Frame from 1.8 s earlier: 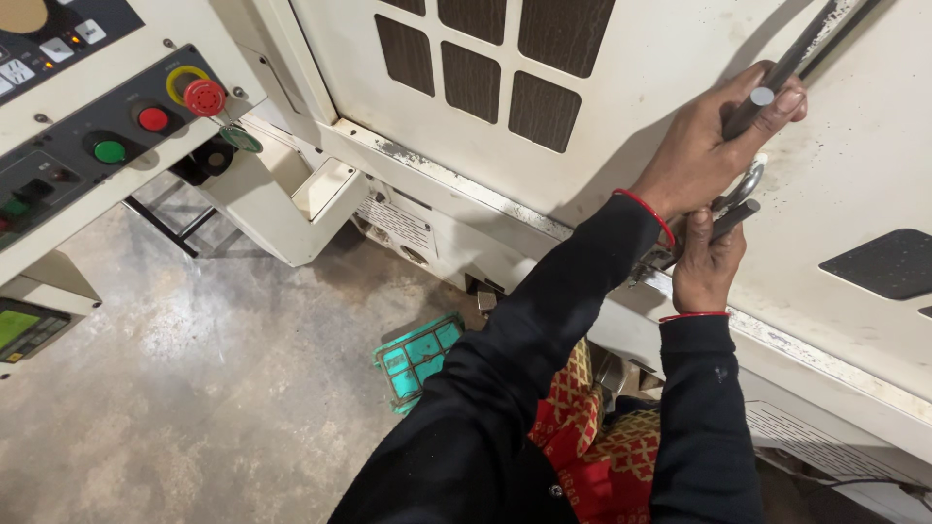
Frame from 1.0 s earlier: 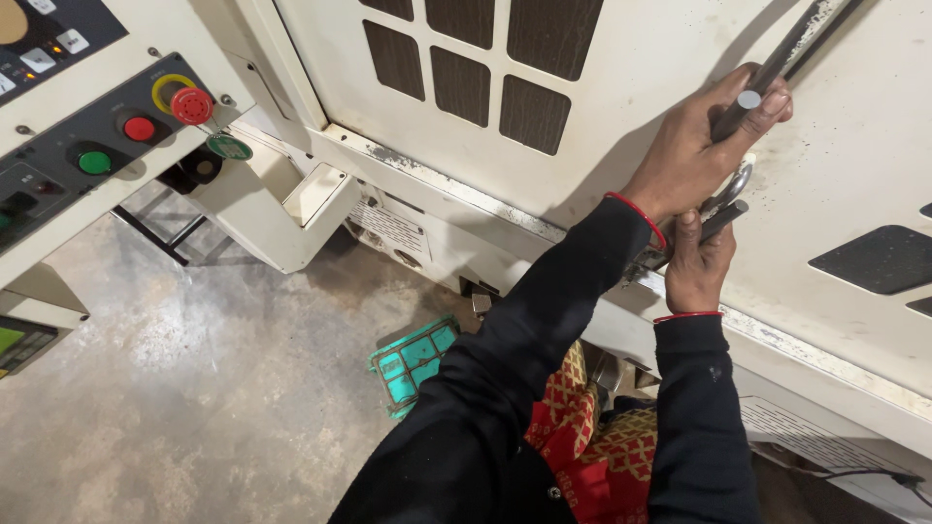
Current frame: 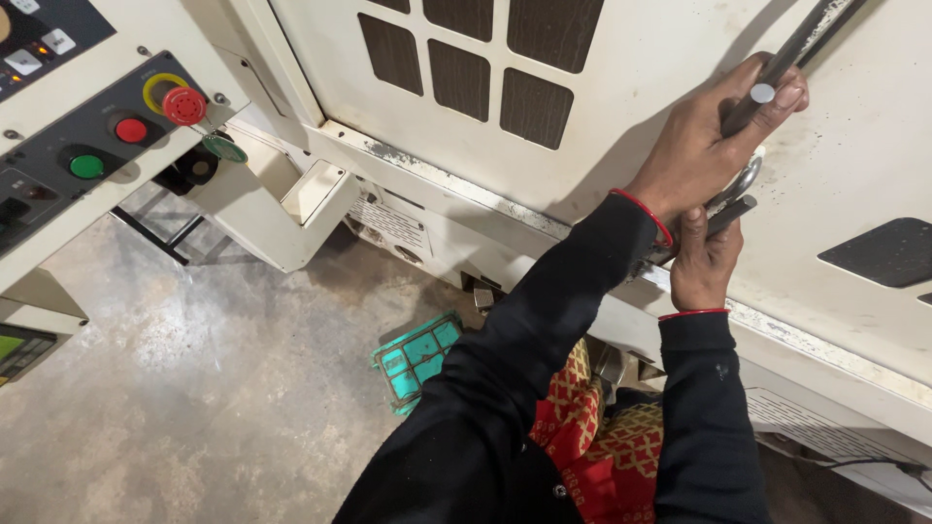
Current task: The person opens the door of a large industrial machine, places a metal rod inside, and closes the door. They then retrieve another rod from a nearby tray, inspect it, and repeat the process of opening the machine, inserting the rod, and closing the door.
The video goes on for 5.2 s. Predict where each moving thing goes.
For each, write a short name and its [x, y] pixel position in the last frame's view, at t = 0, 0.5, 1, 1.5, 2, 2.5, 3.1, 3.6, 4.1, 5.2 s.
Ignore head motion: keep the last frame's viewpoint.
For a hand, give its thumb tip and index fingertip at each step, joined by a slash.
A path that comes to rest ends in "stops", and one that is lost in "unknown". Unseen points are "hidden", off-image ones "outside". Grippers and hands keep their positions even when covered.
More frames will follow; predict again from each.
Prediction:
steel rod with bright flat end: [746, 112] [747, 111] [753, 109] [749, 112] [743, 116] [728, 113] [708, 107] stops
left hand: [791, 106]/[792, 95] [793, 107]/[794, 87] [799, 102]/[797, 90] [797, 107]/[794, 88] [795, 107]/[790, 99] [776, 111]/[777, 85] [758, 89]/[765, 90] [762, 88]/[763, 98] stops

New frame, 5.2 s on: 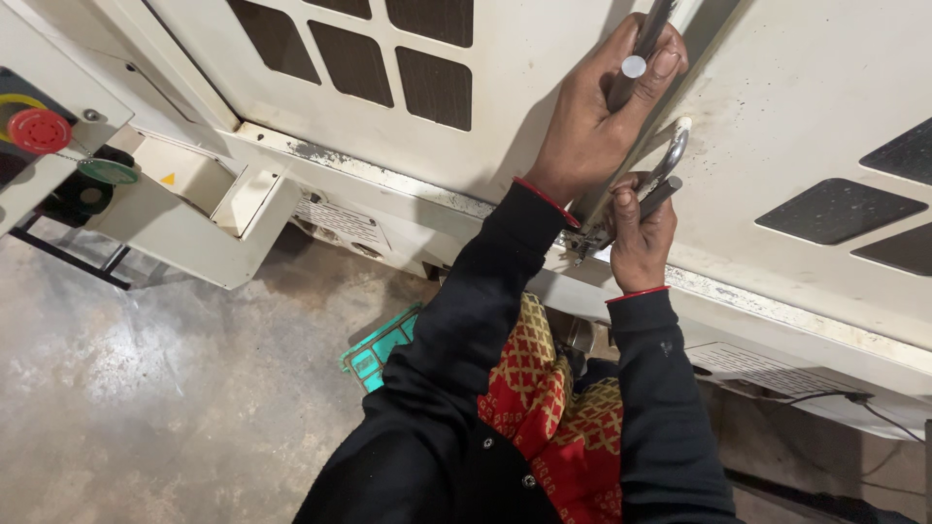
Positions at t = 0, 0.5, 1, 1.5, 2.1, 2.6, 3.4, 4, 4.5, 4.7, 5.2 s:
steel rod with bright flat end: [623, 86] [625, 85] [622, 85] [625, 86] [623, 87] [623, 87] [621, 86] [620, 85] [582, 74] [575, 72] [573, 73]
cream sliding machine door with long worn handle: [409, 57] [414, 49] [427, 37] [435, 30] [436, 32] [440, 33] [436, 35] [443, 28] [413, 21] [406, 20] [402, 23]
left hand: [672, 60]/[678, 67] [675, 58]/[682, 61] [676, 56]/[677, 61] [682, 47]/[680, 58] [681, 51]/[677, 64] [682, 50]/[676, 68] [678, 55]/[670, 72] [687, 55]/[676, 76] [640, 35]/[641, 54] [633, 30]/[633, 51] [626, 29]/[626, 54]

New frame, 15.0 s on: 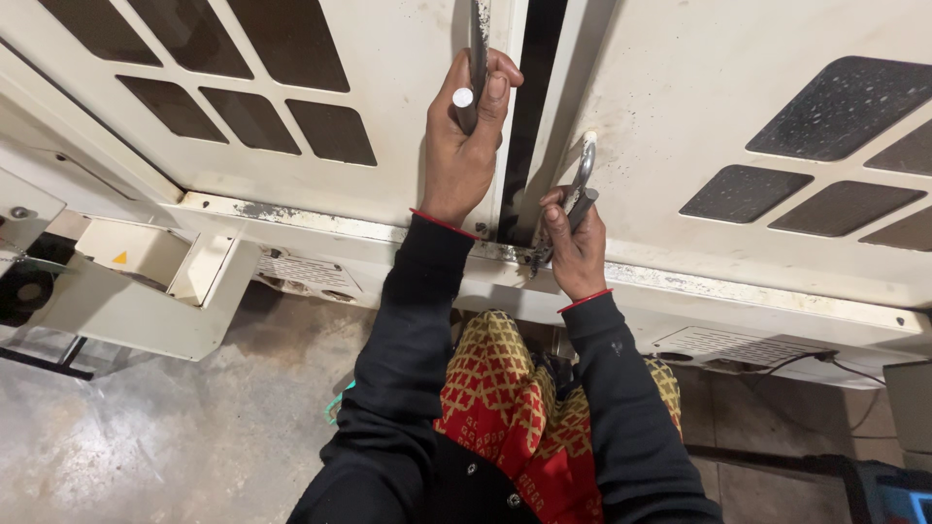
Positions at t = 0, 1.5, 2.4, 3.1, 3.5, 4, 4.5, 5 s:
steel rod with bright flat end: [466, 112] [469, 113] [469, 112] [471, 114] [473, 113] [475, 110] [475, 97] [479, 96]
cream sliding machine door with long worn handle: [297, 96] [303, 97] [303, 95] [304, 96] [303, 97] [294, 102] [286, 108] [284, 110]

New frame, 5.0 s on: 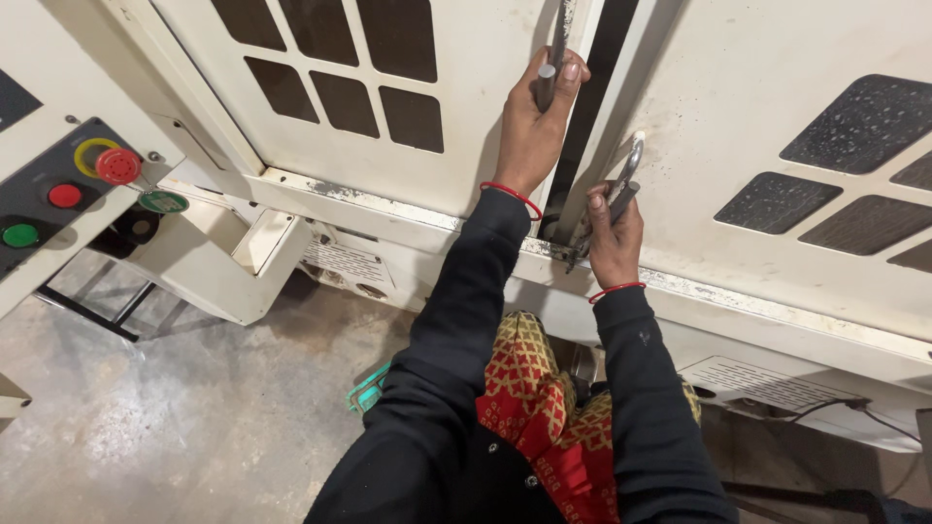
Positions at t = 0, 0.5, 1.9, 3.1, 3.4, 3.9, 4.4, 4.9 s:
steel rod with bright flat end: [545, 89] [548, 88] [542, 88] [532, 99] stops
cream sliding machine door with long worn handle: [389, 89] [390, 87] [392, 81] [407, 68] stops

